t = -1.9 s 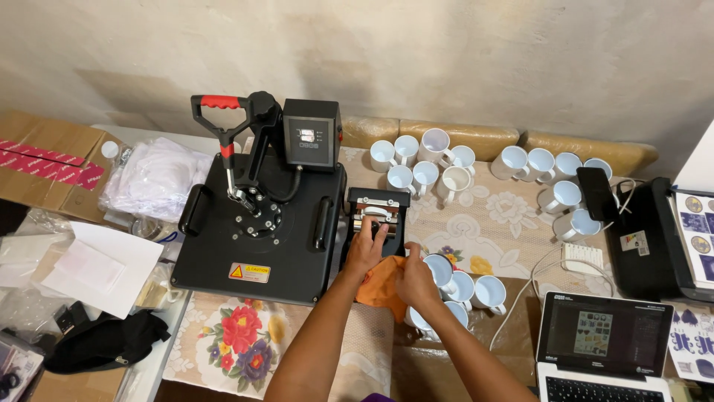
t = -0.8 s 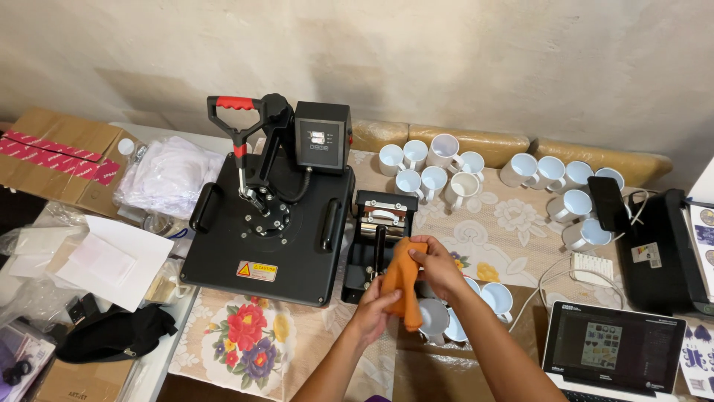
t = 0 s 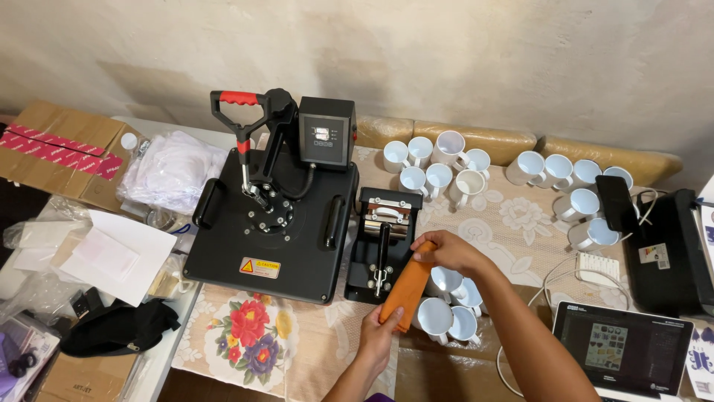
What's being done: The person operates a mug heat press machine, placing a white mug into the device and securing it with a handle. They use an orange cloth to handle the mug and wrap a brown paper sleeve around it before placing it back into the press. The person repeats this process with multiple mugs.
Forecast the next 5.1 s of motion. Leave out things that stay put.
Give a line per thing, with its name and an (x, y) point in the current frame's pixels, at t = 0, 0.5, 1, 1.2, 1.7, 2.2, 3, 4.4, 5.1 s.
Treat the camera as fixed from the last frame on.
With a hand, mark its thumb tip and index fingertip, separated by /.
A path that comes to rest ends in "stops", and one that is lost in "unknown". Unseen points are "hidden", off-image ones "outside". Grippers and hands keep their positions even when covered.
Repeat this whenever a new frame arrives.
orange cloth: (408, 287) (397, 291) (396, 317) (400, 315) stops
left hand: (402, 308)/(400, 303) (403, 314)/(399, 309) (390, 243)/(370, 235) (404, 211)/(400, 223) (396, 222)/(395, 232) stops
right hand: (414, 256)/(413, 251) (386, 308)/(388, 267) (373, 318)/(390, 265) (381, 310)/(389, 270) (387, 297)/(390, 271) (387, 296)/(391, 274) (388, 299)/(391, 273) (384, 305)/(392, 274) (383, 306)/(392, 271)

